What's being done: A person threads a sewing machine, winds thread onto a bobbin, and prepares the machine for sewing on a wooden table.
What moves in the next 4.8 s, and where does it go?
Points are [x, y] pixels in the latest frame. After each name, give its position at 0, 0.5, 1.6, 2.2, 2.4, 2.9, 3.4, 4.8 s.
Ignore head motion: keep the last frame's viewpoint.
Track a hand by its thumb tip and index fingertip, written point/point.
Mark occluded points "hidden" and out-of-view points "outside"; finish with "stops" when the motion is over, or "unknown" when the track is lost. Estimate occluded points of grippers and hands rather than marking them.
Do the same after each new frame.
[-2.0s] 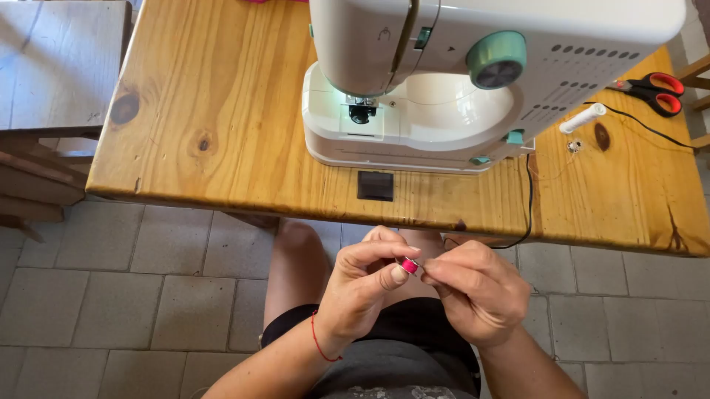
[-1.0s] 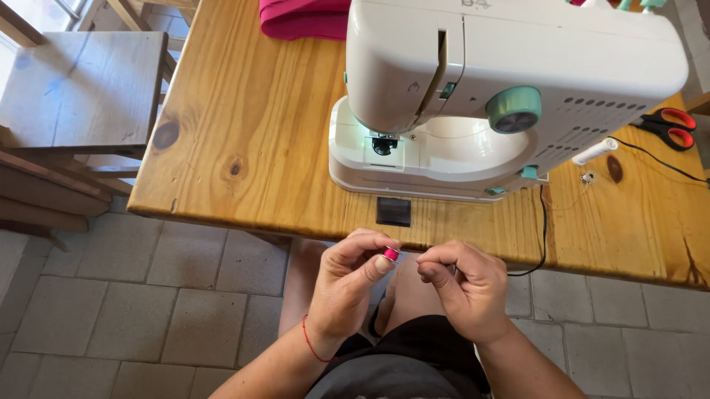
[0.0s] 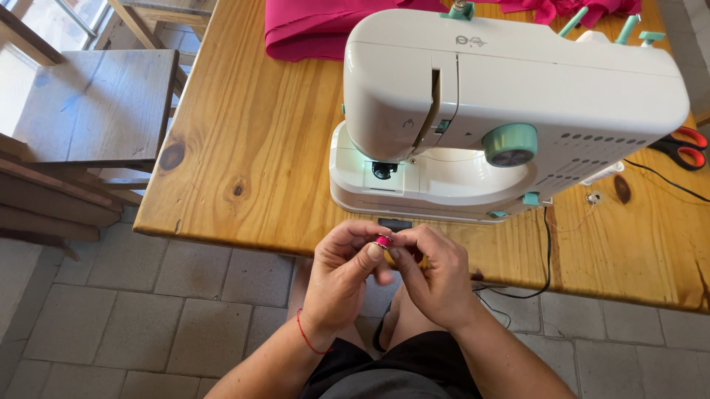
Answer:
small metal bobbin with pink thread: [383, 241] hidden [368, 177] [371, 180] [370, 180] [370, 182] [396, 223] [390, 222]
left hand: [380, 244]/[385, 238] [360, 174]/[381, 164] [363, 177]/[370, 169] [367, 178]/[373, 172] [366, 178]/[372, 172] [363, 181]/[373, 173] [394, 224]/[389, 203] [385, 237]/[379, 204]
right hand: [393, 247]/[390, 245] [409, 242]/[406, 240] [642, 137]/[641, 91] [663, 97]/[654, 132] [683, 101]/[633, 135] [691, 119]/[648, 84] [395, 230]/[396, 214] [396, 232]/[397, 218]

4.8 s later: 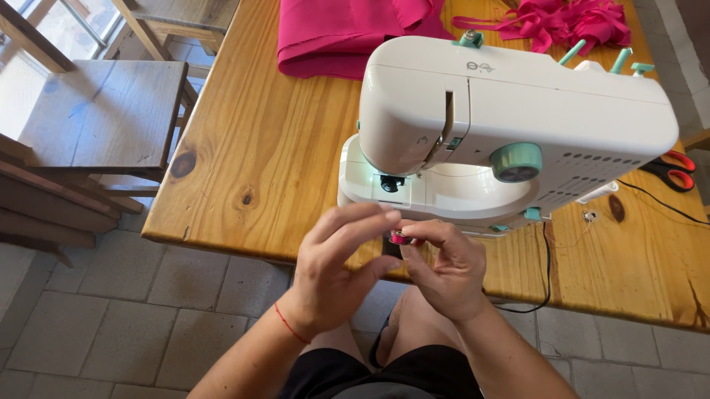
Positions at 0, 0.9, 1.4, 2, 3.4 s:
left hand: [396, 252]/[393, 219] [394, 248]/[392, 230] [394, 238]/[397, 222] [386, 193]/[392, 185] [363, 193]/[389, 186]
right hand: [405, 246]/[406, 233] [386, 262]/[409, 210] [403, 237]/[403, 230] [414, 187]/[411, 187] [432, 154]/[430, 164]

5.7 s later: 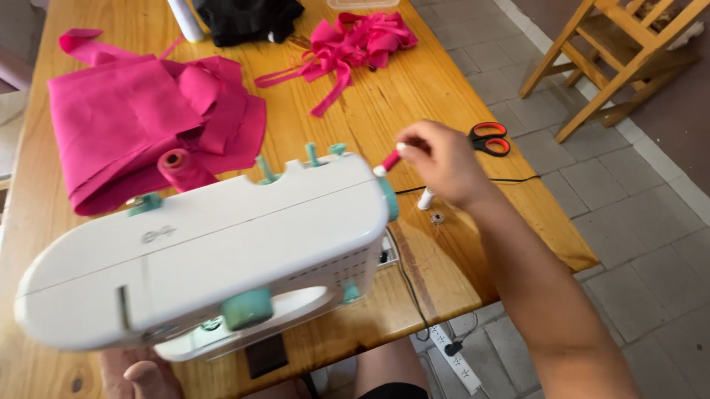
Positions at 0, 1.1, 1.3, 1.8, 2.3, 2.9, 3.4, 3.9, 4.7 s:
white spool of pink thread: [389, 161] outside outside outside [303, 128] [248, 125] [218, 155] [239, 146] [184, 207]
right hand: [401, 150]/[398, 144] outside outside outside/[345, 390] [317, 99]/[309, 75] [260, 95]/[250, 64] [204, 131]/[219, 111] [239, 114]/[233, 107] [174, 231]/[160, 145]

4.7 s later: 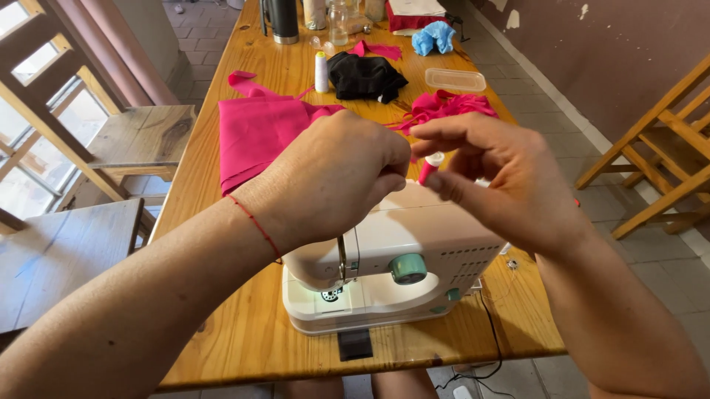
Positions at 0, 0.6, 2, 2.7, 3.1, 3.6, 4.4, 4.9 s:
white spool of pink thread: [430, 167] hidden [420, 179] stops
left hand: [397, 176]/[382, 189] [375, 192]/[374, 194] [377, 167]/[363, 181] [342, 163]/[345, 168] [334, 167]/[339, 172] [327, 167]/[331, 174] [328, 171]/[332, 174] [315, 186]/[353, 185]
right hand: [422, 179]/[412, 134] [381, 172]/[376, 159] [372, 178]/[381, 168] [371, 184]/[373, 182] [367, 179]/[366, 185] [372, 178]/[371, 189] [362, 185]/[362, 184] [363, 187]/[359, 190]

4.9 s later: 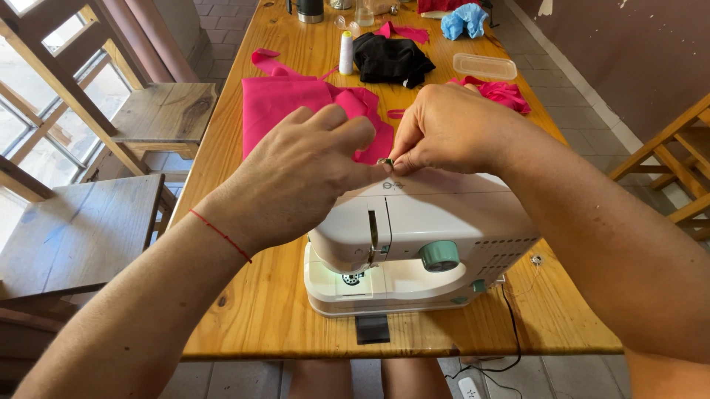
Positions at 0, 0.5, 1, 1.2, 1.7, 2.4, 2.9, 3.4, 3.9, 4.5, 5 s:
left hand: [350, 167]/[388, 168] [340, 164]/[391, 179] [344, 142]/[377, 152] [370, 163]/[391, 170] [350, 169]/[385, 178] [363, 170]/[360, 148] [373, 154]/[358, 166] [352, 131]/[341, 151] [305, 153]/[306, 175] [334, 193]/[332, 201] [372, 231]/[370, 238]
right hand: [397, 171]/[392, 173] [395, 173]/[392, 164] [431, 156]/[417, 139] [410, 166]/[400, 152] [403, 164]/[388, 179] [435, 152]/[423, 132] [436, 169]/[431, 147] [429, 177]/[421, 162] [415, 174]/[399, 169] [407, 175]/[392, 171] [413, 178]/[393, 171]

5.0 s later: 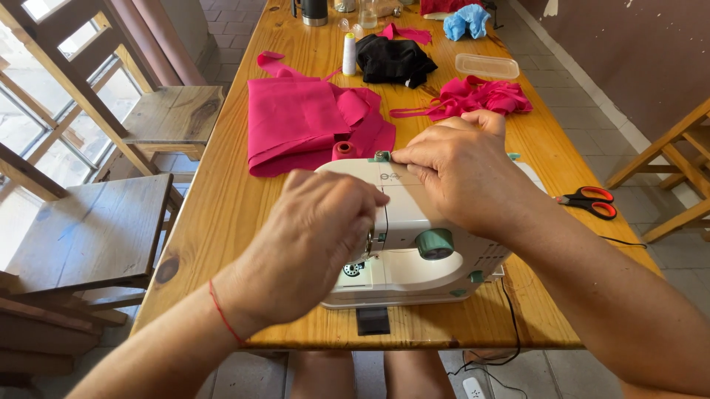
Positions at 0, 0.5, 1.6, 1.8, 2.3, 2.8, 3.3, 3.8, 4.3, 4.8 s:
left hand: [368, 217]/[367, 224] [383, 329]/[384, 328] [357, 320]/[362, 323] [349, 322]/[351, 325] [299, 295]/[315, 280] [343, 286]/[358, 280] [328, 255]/[346, 243] [346, 249]/[369, 238] [365, 257]/[388, 236] [339, 284]/[372, 262]
right hand: [411, 172]/[391, 165] [431, 277]/[417, 261] [377, 262]/[377, 262] [370, 266]/[374, 270] [336, 296]/[335, 288] [362, 385]/[362, 356] [549, 221]/[547, 183] [547, 215]/[534, 187] [533, 229]/[548, 197] [531, 230]/[547, 199]

